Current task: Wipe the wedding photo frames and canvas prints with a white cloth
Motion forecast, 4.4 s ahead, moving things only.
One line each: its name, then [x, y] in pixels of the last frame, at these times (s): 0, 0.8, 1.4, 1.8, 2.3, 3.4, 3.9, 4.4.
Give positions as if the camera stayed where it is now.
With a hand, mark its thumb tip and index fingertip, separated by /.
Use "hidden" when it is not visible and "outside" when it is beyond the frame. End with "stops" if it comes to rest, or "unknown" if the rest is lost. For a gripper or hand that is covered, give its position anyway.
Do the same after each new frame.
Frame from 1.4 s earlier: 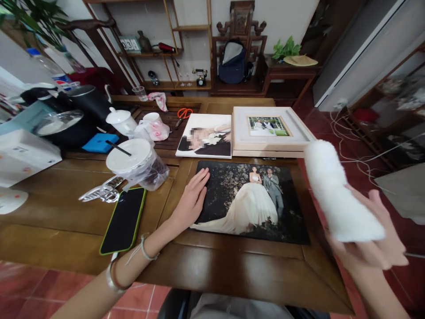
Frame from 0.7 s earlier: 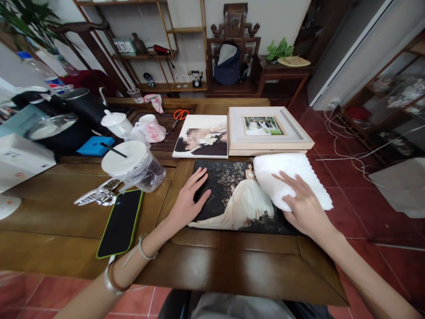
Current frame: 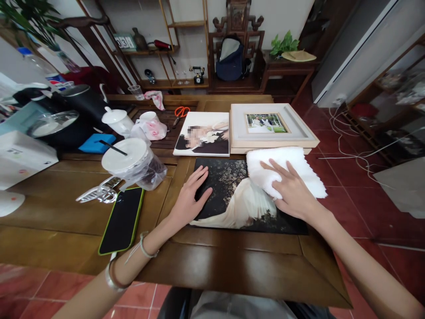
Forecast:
white cloth: [282, 174] [283, 189] [280, 239] [279, 180] [271, 235] [266, 211] [265, 178] [252, 222]
right hand: [280, 196]/[275, 198] [281, 204]/[277, 207] [291, 290]/[275, 290] [279, 195]/[270, 196] [284, 283]/[261, 281] [281, 251]/[267, 251] [260, 198]/[250, 194] [273, 266]/[252, 266]

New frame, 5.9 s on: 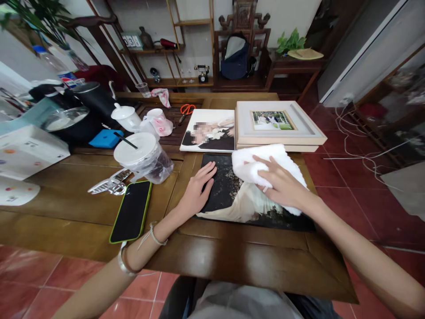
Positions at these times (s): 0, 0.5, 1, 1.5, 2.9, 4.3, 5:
white cloth: [268, 173] [255, 207] [263, 180] [247, 198] [268, 196] [305, 165] [290, 233]
right hand: [263, 187]/[255, 186] [257, 247]/[239, 239] [258, 196]/[249, 192] [244, 239]/[226, 227] [266, 207]/[259, 204] [309, 186]/[300, 192] [303, 279]/[290, 279]

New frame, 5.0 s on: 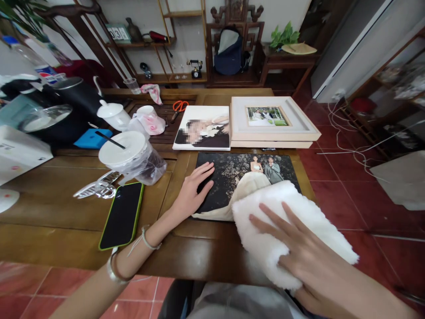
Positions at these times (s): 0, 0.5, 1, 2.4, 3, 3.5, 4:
white cloth: [287, 230] [285, 164] [286, 225] [271, 190] [270, 186] [263, 205] [263, 166]
right hand: [300, 276]/[287, 277] [269, 178]/[281, 184] [287, 263]/[281, 269] [271, 221]/[260, 220] [266, 215]/[257, 215] [264, 241]/[250, 237] [249, 179]/[244, 175]

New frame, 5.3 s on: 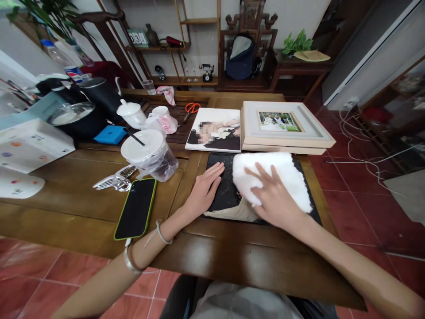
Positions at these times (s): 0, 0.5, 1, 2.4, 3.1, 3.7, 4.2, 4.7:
white cloth: [269, 181] [265, 204] [264, 170] [250, 210] [254, 168] [308, 181] [302, 169] [294, 186]
right hand: [256, 202]/[249, 198] [262, 240]/[250, 235] [252, 186]/[243, 180] [243, 256]/[236, 248] [233, 163]/[241, 170] [308, 183]/[296, 187] [308, 182]/[288, 161] [301, 215]/[290, 218]

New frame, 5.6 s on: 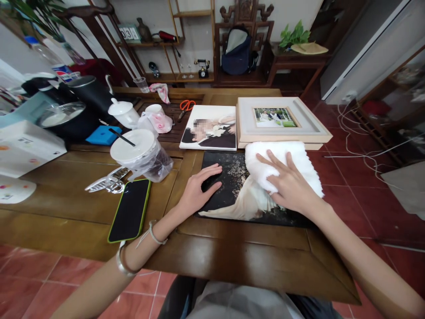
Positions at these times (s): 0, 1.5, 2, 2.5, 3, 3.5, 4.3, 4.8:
white cloth: [282, 168] [272, 190] [269, 196] [267, 172] [270, 214] [258, 162] [270, 185] [245, 187]
left hand: [221, 182]/[225, 171] [220, 182]/[225, 172] [221, 182]/[225, 173] [220, 181]/[225, 174] [221, 181]/[225, 174] [220, 182]/[225, 174] [220, 181]/[225, 174] [211, 174]/[220, 162]
right hand: [276, 188]/[269, 190] [264, 221]/[263, 223] [263, 227]/[260, 229] [254, 190]/[253, 192] [267, 261]/[265, 262] [243, 177]/[241, 177] [260, 207]/[258, 210] [234, 225]/[228, 218]

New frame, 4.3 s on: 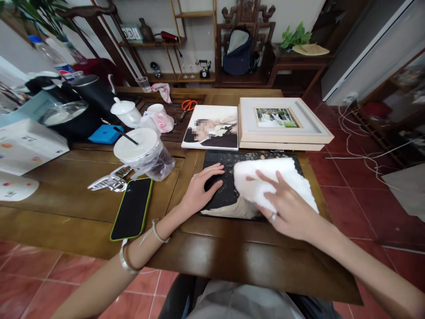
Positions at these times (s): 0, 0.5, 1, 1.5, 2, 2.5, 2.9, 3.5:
white cloth: [272, 184] [248, 187] [272, 194] [242, 160] [329, 180] [292, 169] [291, 224] [284, 167]
left hand: [222, 181]/[227, 173] [214, 173]/[222, 161] [225, 185]/[227, 170] [226, 184]/[228, 175] [226, 184]/[228, 174] [221, 181]/[228, 167] [223, 182]/[228, 166] unknown
right hand: [262, 206]/[260, 209] [236, 224]/[230, 218] [285, 218]/[279, 223] [241, 166]/[230, 163] [334, 186]/[334, 189] [289, 191]/[284, 193] [298, 265]/[285, 265] [275, 182]/[271, 182]

